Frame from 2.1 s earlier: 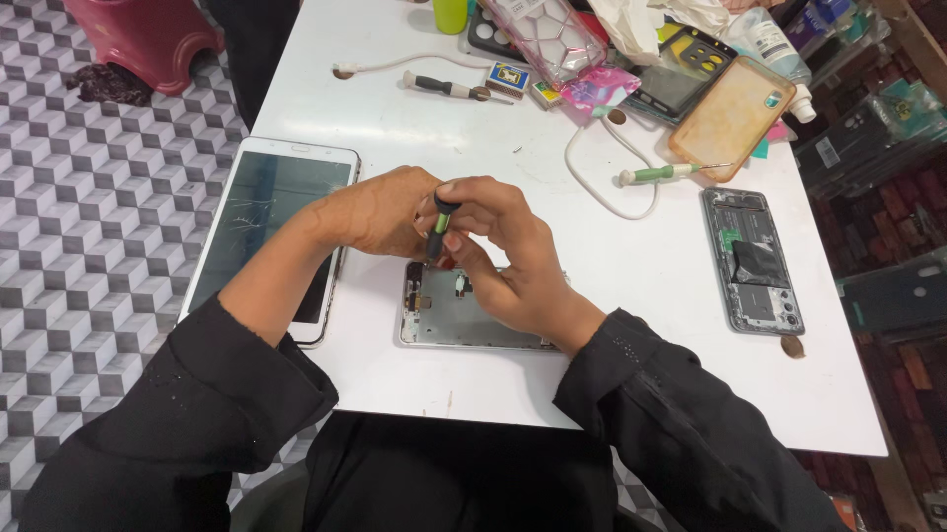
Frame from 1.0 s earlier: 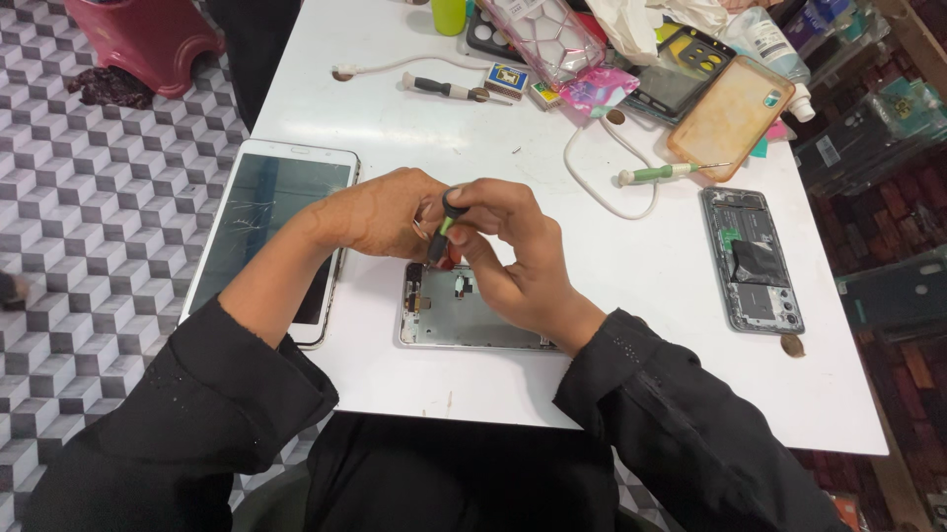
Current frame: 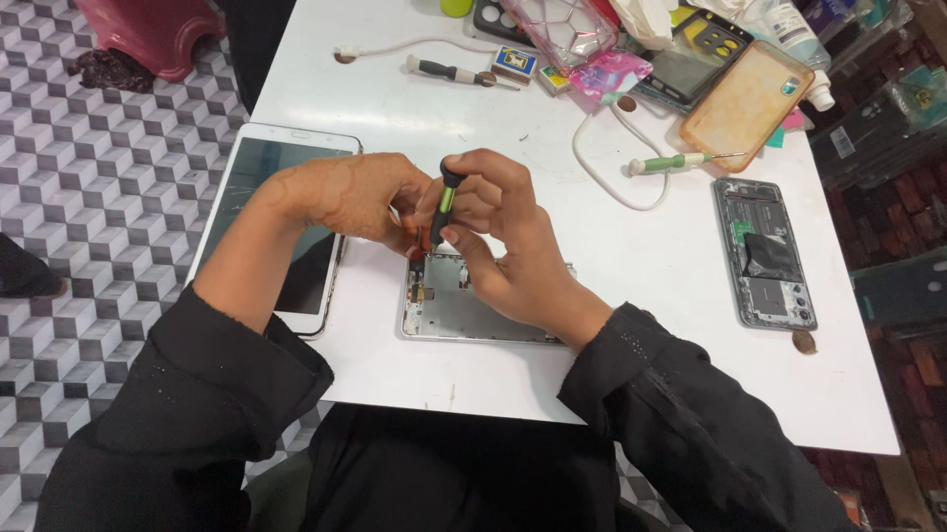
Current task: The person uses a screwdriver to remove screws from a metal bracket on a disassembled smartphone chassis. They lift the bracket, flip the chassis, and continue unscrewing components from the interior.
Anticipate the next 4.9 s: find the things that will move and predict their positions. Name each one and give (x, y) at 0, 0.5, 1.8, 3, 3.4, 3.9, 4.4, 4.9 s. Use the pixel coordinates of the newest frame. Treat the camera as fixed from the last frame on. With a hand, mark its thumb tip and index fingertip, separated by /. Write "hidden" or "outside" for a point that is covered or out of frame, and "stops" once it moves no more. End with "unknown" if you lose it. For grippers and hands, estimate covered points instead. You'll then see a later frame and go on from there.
right hand: (447, 230)/(458, 169) (447, 236)/(460, 170) (424, 260)/(444, 171) (461, 226)/(475, 155) (459, 225)/(472, 156) (457, 226)/(470, 161) (436, 239)/(457, 158) (444, 237)/(459, 169)

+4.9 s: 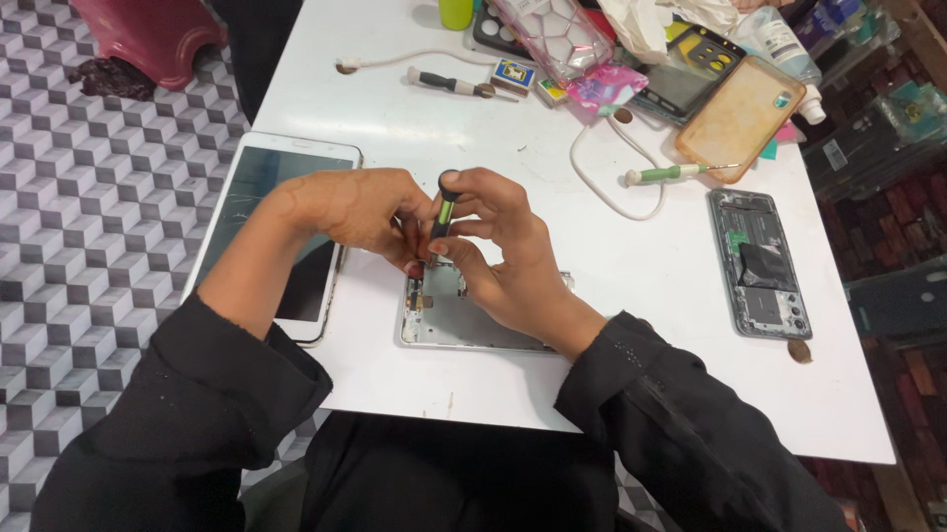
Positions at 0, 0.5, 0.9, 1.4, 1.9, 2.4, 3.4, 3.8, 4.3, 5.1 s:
black and green precision screwdriver: (442, 219) (441, 215) (456, 209) (456, 213) (460, 216) (458, 223) (470, 205) stops
right hand: (440, 245)/(454, 179) (427, 251)/(455, 175) (452, 236)/(471, 165) (449, 250)/(470, 164) (457, 251)/(471, 170) (445, 262)/(470, 185) (472, 228)/(495, 163) stops

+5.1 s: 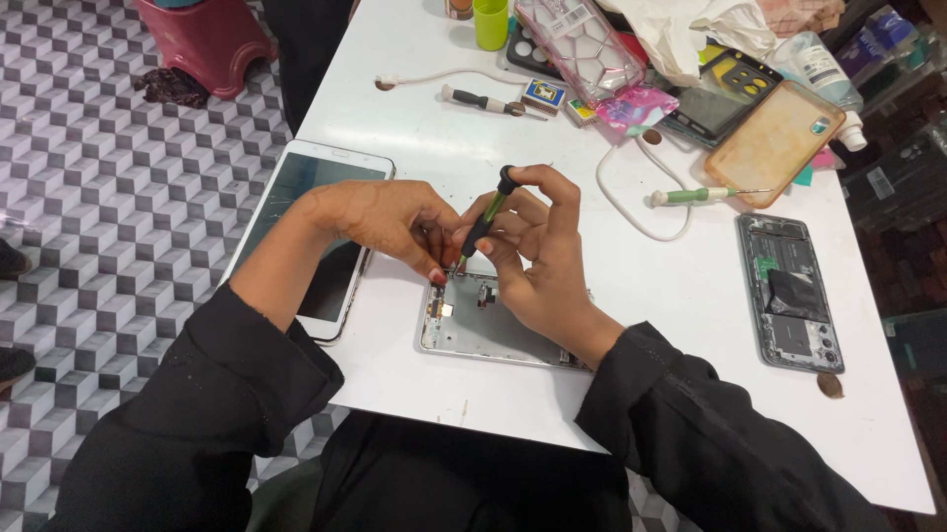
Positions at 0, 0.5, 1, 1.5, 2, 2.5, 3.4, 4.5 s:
black and green precision screwdriver: (487, 216) (488, 214) (487, 213) (478, 224) (484, 228) (491, 224) (515, 194) (521, 171)
left hand: (438, 287)/(451, 270) (438, 285)/(454, 268) (439, 282)/(455, 266) (429, 278)/(451, 272) (433, 288)/(447, 273) (438, 292)/(451, 275) (458, 179)/(461, 174) (438, 156)/(441, 152)
right hand: (487, 239)/(512, 177) (482, 238)/(510, 177) (485, 235)/(512, 174) (485, 243)/(492, 180) (492, 243)/(503, 194) (496, 240)/(514, 191) (515, 204)/(536, 153) (511, 207)/(536, 128)

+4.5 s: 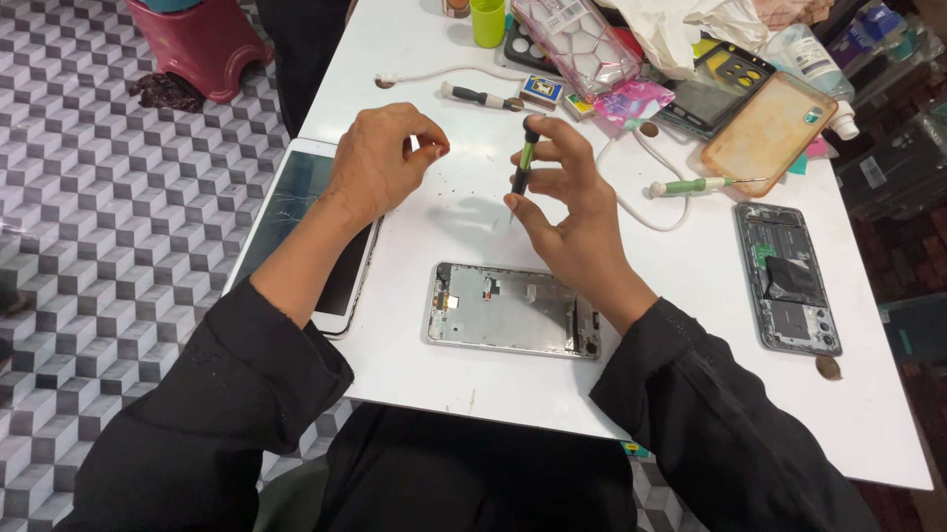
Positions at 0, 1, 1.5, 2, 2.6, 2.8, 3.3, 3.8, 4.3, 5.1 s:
black and green precision screwdriver: (524, 164) (503, 253) (502, 256) (508, 292) (515, 289) (499, 281) (512, 286) (506, 280) (507, 269) (505, 286)
left hand: (440, 152)/(442, 147) (483, 250)/(482, 216) (483, 243)/(477, 216) (476, 320)/(486, 317) (481, 327)/(485, 301) (482, 309)/(490, 291) (481, 326)/(480, 295) (476, 332)/(474, 304) (466, 348)/(475, 295) (474, 274)/(483, 243)
right hand: (513, 200)/(539, 122) (509, 295)/(517, 206) (505, 296)/(510, 207) (506, 306)/(516, 290) (515, 305)/(510, 261) (509, 282)/(504, 240) (515, 302)/(524, 240) (506, 312)/(516, 241) (506, 311)/(517, 232) (501, 332)/(512, 249)

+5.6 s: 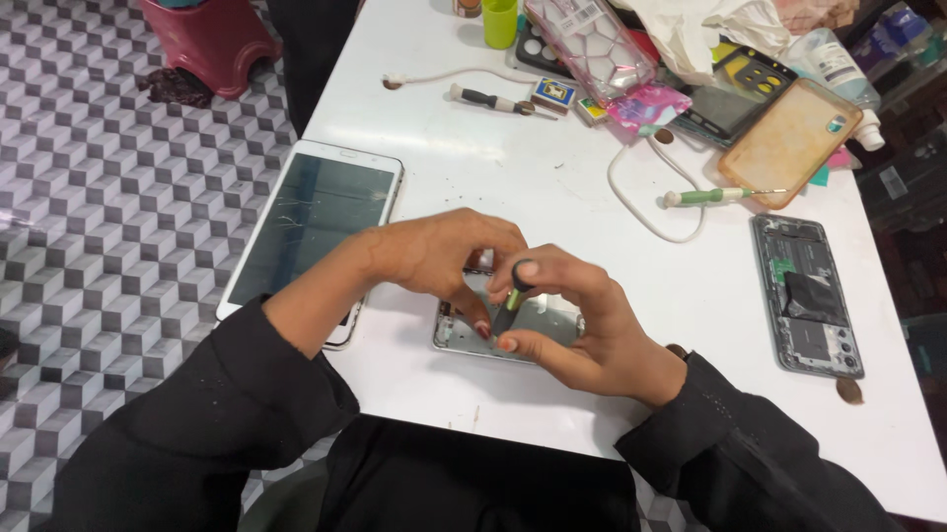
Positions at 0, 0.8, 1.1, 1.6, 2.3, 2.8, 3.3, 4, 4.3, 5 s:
black and green precision screwdriver: (512, 303) (512, 298) (521, 298) (524, 293) (523, 294) (520, 307) (512, 323) (510, 313) (502, 321) (523, 301)
left hand: (482, 335)/(507, 289) (485, 299)/(495, 284) (480, 319)/(494, 315) (480, 337)/(501, 331) (473, 351)/(489, 332) (471, 367)/(488, 333) (467, 379)/(480, 339) (469, 378)/(476, 345) (479, 380)/(492, 351) (462, 376)/(480, 337)
right hand: (504, 344)/(525, 273) (514, 321)/(523, 259) (534, 318)/(538, 258) (528, 321)/(540, 253) (526, 319)/(537, 255) (518, 323)/(551, 268) (507, 339)/(520, 300) (515, 335)/(513, 290) (510, 331)/(503, 299) (521, 319)/(539, 268)

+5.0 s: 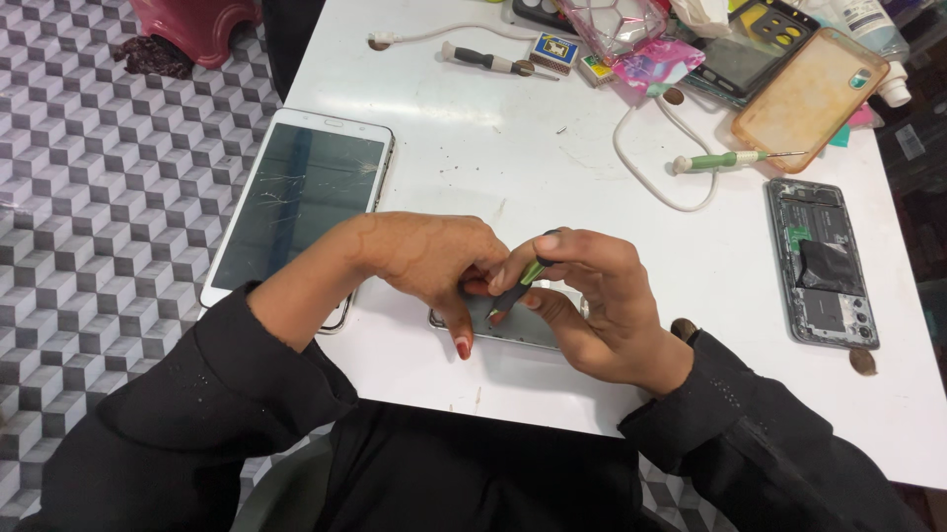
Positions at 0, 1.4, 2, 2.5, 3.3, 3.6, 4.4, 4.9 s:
black and green precision screwdriver: (524, 281) (541, 255) (540, 258) (566, 235) (574, 226) (572, 225) (559, 278) (555, 286)
left hand: (462, 358)/(480, 318) (466, 310)/(478, 309) (476, 288)/(481, 281) (488, 256)/(483, 250) (488, 217)/(499, 213) (482, 200)/(498, 197) (472, 343)/(516, 308) (469, 349)/(516, 309)
right hand: (522, 299)/(542, 246) (542, 269)/(566, 211) (541, 271)/(564, 216) (561, 250)/(600, 190) (573, 243)/(604, 177) (572, 245)/(610, 185) (556, 293)/(594, 238) (552, 298)/(592, 245)

